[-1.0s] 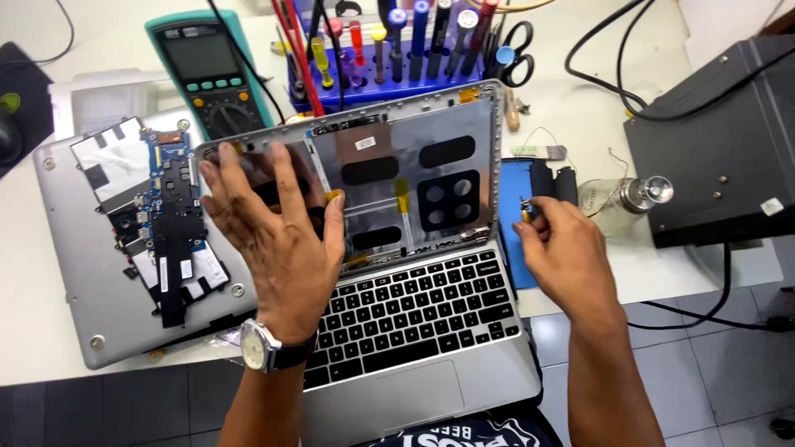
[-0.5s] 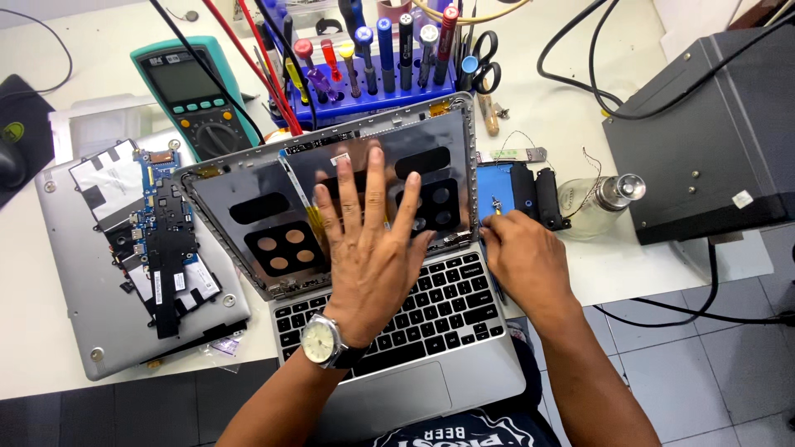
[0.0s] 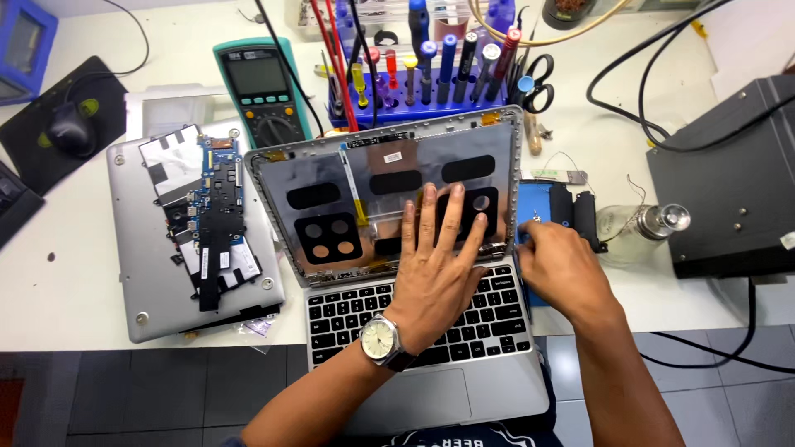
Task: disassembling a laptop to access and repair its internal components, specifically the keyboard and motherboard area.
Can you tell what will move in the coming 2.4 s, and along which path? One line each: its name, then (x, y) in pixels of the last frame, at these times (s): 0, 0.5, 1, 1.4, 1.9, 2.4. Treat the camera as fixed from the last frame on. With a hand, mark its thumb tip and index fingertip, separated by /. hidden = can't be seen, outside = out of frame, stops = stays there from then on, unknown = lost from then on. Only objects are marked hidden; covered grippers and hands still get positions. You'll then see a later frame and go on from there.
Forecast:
dark tweezers: hidden hidden (529, 241) (438, 217) (377, 165) (371, 163)
left hand: (481, 270)/(483, 219) (477, 277)/(479, 221) (450, 266)/(450, 221) (347, 176)/(337, 138) (356, 179)/(344, 143) (356, 180)/(341, 146)
right hand: (523, 246)/(520, 235) (529, 242)/(523, 222) (541, 232)/(538, 220) (449, 178)/(451, 178) (377, 173)/(373, 160) (373, 172)/(369, 159)

